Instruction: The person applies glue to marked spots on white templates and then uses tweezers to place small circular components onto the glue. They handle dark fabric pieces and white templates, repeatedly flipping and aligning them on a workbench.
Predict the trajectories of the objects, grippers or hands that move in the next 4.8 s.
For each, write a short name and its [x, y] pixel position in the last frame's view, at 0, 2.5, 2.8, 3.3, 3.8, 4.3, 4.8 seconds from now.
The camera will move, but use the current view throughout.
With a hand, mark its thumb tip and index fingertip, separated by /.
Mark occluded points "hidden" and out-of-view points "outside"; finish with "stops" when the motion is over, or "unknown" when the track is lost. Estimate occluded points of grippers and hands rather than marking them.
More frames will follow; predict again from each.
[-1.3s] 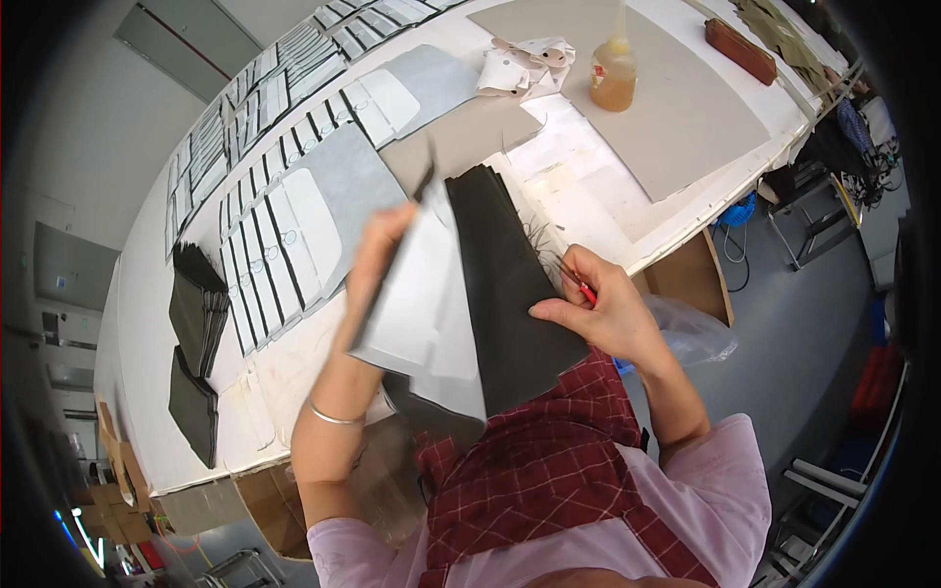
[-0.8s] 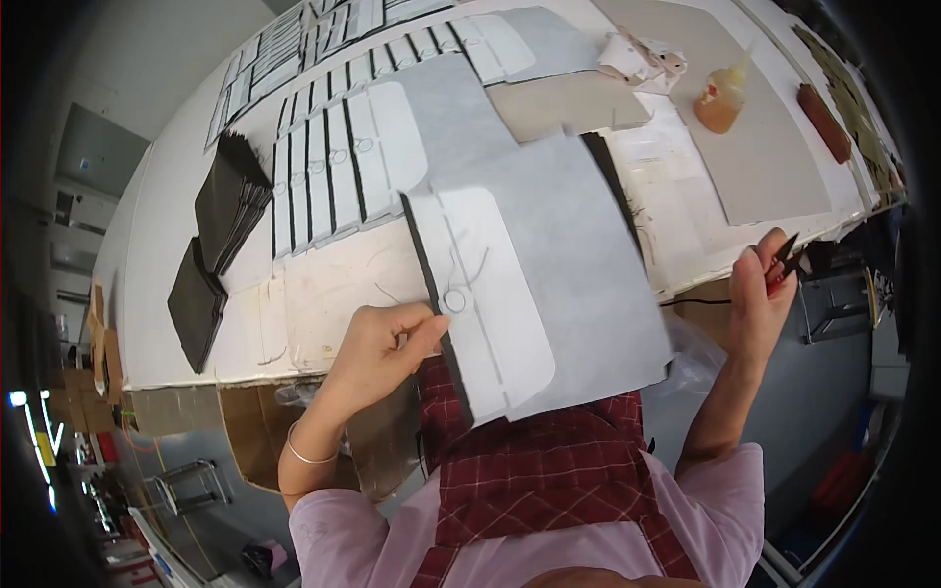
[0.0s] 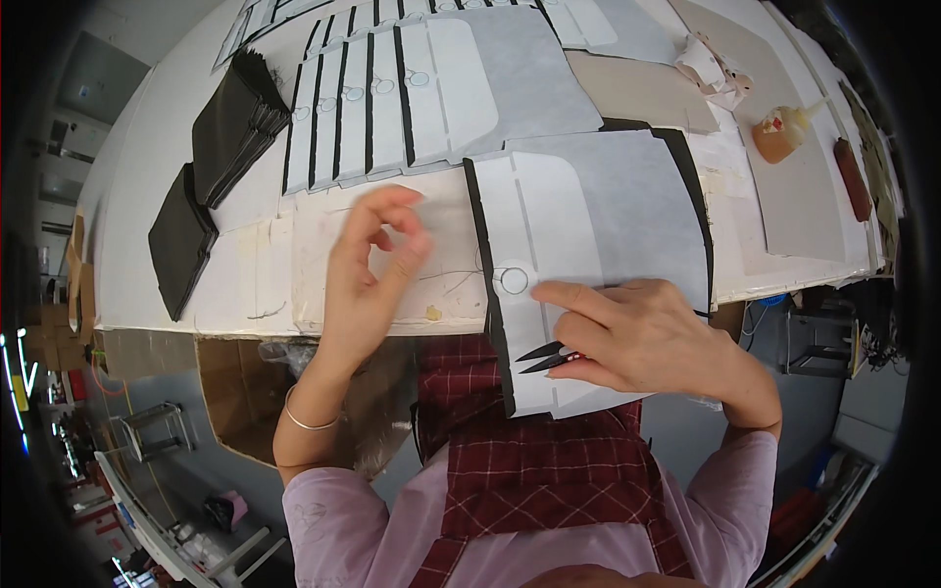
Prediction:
red-handled thread snips: [566, 356] [550, 354] [550, 352] [553, 352] [556, 350] [581, 315] [553, 222]
left hand: [420, 235]/[417, 204] [490, 262]/[483, 256] [472, 240]/[467, 242] [425, 281]/[417, 264] [476, 283]/[475, 265] [473, 270]/[476, 256] [485, 271]/[484, 260]
right hand: [557, 373]/[584, 338] [542, 368]/[579, 338] [542, 369]/[583, 338] [546, 367]/[584, 336] [547, 365]/[585, 335] [565, 339]/[585, 303] [538, 256]/[577, 225]

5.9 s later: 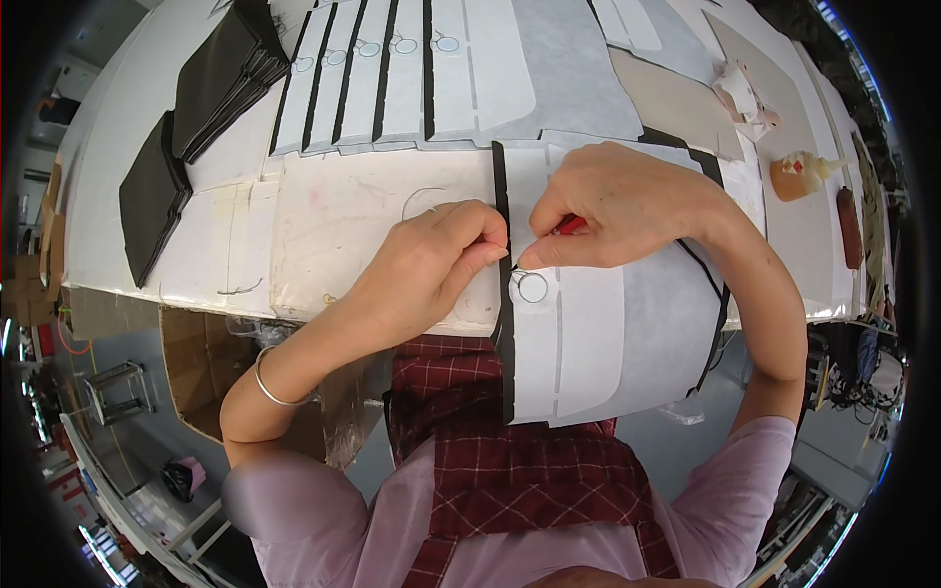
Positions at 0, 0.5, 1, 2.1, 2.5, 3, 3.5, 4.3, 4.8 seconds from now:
dark fabric panel with grey and white backing: [610, 282] [610, 282] [661, 315] [577, 69] [584, 74] stops
red-handled thread snips: [562, 229] [753, 263] [760, 353] [666, 70] [695, 76] [802, 269] [756, 299] [724, 296] [719, 280]
left hand: [492, 254]/[485, 244] [303, 368]/[297, 357] [665, 412]/[610, 426] [481, 111]/[441, 139] [388, 237]/[377, 231] [252, 290]/[240, 283] [699, 251]/[705, 232] [702, 251]/[694, 243] [702, 250]/[692, 243]
right hand: [540, 256]/[606, 233] [716, 274]/[748, 268] [724, 339]/[744, 353] [630, 95]/[672, 91] [668, 75]/[702, 93] [790, 266]/[780, 260] [752, 301]/[743, 296] [720, 303]/[724, 299] [715, 287]/[720, 285]

